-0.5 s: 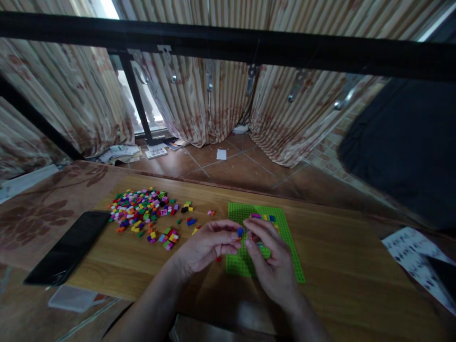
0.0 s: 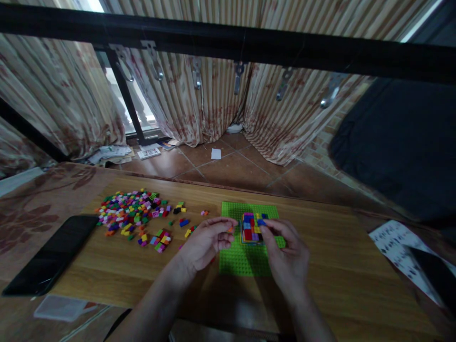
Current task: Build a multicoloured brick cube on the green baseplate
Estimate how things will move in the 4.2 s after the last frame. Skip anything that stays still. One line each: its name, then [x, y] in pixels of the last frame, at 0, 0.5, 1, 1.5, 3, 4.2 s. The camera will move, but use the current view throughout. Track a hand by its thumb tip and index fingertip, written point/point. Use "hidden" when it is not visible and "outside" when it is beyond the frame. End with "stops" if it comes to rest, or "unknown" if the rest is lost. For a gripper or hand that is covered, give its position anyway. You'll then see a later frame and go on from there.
small blue brick: [261, 222] [248, 219] [247, 220] [247, 218] hidden [249, 216]
small orange brick: [231, 230] hidden hidden hidden [222, 223] [247, 229]
left hand: [235, 228]/[236, 225] [240, 223]/[242, 221] [242, 224]/[249, 220] [244, 225]/[251, 220] [216, 207]/[232, 211] [244, 225]/[239, 246]
right hand: [265, 228]/[262, 225] [253, 223]/[250, 219] [253, 224]/[250, 219] [255, 223]/[252, 216] [242, 233]/[238, 225] [250, 233]/[248, 226]

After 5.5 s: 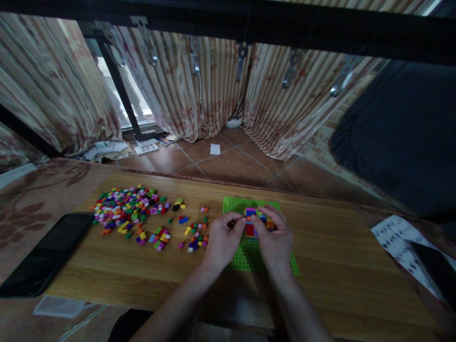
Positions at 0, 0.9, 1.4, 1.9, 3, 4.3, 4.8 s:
small black brick: [176, 207] [176, 207] [176, 207] [176, 207] [203, 212] [233, 218] [236, 219]
left hand: [247, 219]/[249, 223] [249, 225]/[255, 215] [236, 220]/[239, 210] [165, 211]/[172, 207] [204, 217]/[201, 212] [237, 224]/[238, 216] [237, 226]/[239, 214]
right hand: [255, 215]/[257, 210] [254, 213]/[256, 208] [278, 211]/[275, 210] [269, 214]/[266, 206] [271, 223]/[268, 213] [282, 223]/[276, 216] [272, 226]/[272, 218]

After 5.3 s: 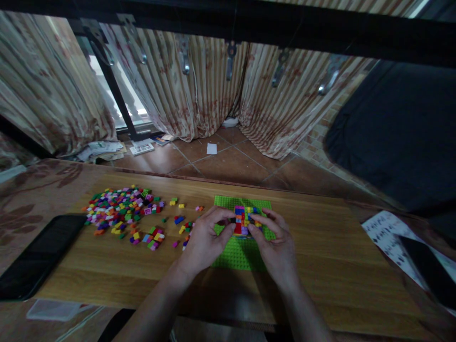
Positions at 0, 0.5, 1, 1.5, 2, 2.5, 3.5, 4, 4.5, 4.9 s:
small black brick: [233, 220] [234, 223] [234, 222] [235, 222] [234, 223] [233, 224] [251, 231] [253, 231] [251, 224] [252, 224]
small black brick: [252, 221] [250, 223] [251, 221] [252, 223] [251, 225] [248, 228] [268, 215] stops
left hand: [233, 225]/[238, 220] [235, 227]/[241, 222] [235, 227]/[242, 222] [234, 227]/[242, 222] [235, 227]/[241, 224] [233, 228]/[242, 225] [249, 228]/[253, 227] [254, 226]/[258, 228] [246, 225]/[250, 220] [249, 226]/[254, 219]
right hand: [251, 224]/[250, 218] [253, 226]/[252, 217] [252, 222]/[250, 215] [255, 222]/[250, 214] [251, 229]/[250, 223] [246, 230]/[247, 222] [267, 217]/[268, 214] stops

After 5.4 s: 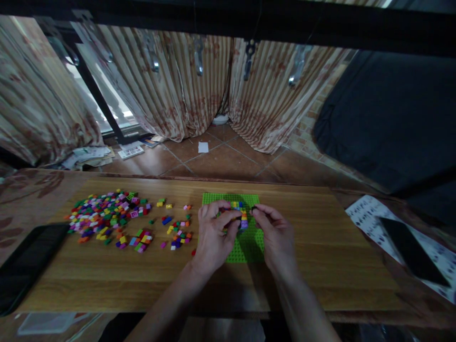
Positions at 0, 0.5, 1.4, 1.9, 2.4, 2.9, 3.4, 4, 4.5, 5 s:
small black brick: [239, 219] hidden hidden [238, 223] [229, 218] [223, 213] stops
small black brick: [254, 209] [253, 209] [253, 206] [253, 208] [246, 212] [240, 215] [239, 217] [240, 218] [241, 218] hidden
left hand: [236, 220]/[241, 214] [237, 224]/[242, 217] [235, 233]/[243, 211] [232, 226]/[238, 213] [231, 221]/[232, 215] [221, 218]/[225, 211] stops
right hand: [253, 210]/[256, 206] [252, 210]/[255, 207] [254, 207]/[254, 204] [254, 209]/[252, 205] [248, 214]/[244, 211] [241, 219]/[239, 214] [239, 220]/[241, 213] [241, 220]/[240, 215] stops

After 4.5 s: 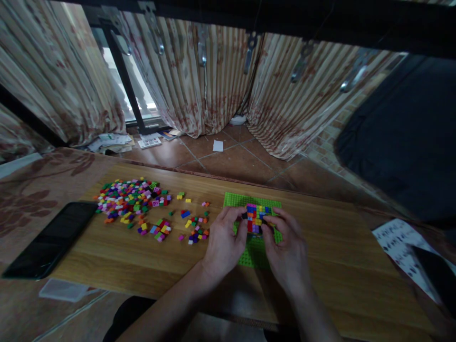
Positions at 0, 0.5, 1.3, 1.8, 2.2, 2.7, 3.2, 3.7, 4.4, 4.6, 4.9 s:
small black brick: [244, 216] [245, 216] [252, 218] [264, 222] stops
left hand: [242, 221]/[250, 213] [242, 221]/[252, 212] [250, 223]/[258, 216] [260, 225]/[267, 216] [261, 225]/[271, 217] [259, 223]/[266, 216] [261, 224]/[266, 211] [256, 229]/[266, 211] [241, 217]/[247, 202] [235, 220]/[242, 205] [240, 229]/[251, 213]
right hand: [266, 225]/[263, 220] [266, 225]/[261, 219] [265, 232]/[265, 217] [277, 223]/[271, 216] [277, 221]/[270, 216] [276, 222]/[270, 216] [276, 222]/[270, 216] [269, 232]/[259, 219] [280, 227]/[283, 212] [279, 221]/[273, 215] [276, 221]/[269, 215]

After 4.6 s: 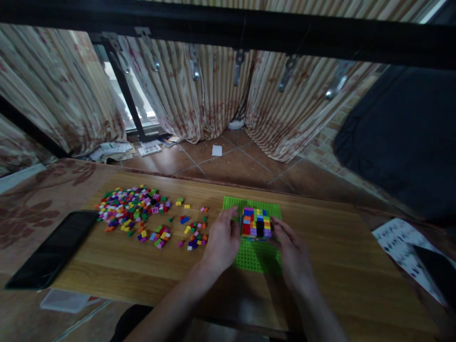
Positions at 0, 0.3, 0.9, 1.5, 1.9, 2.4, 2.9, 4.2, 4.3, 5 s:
small yellow square brick: [187, 206] [187, 206] [187, 206] [187, 206] [187, 206] [208, 213] [238, 222] [266, 228] [266, 228] [262, 224]
left hand: [233, 225]/[240, 209] [238, 233]/[249, 217] [195, 221]/[201, 222] [199, 229]/[204, 233] [192, 227]/[203, 226] [185, 212]/[191, 211] [242, 225]/[244, 222] [265, 227]/[268, 230] [265, 228]/[268, 230] [259, 228]/[261, 224]

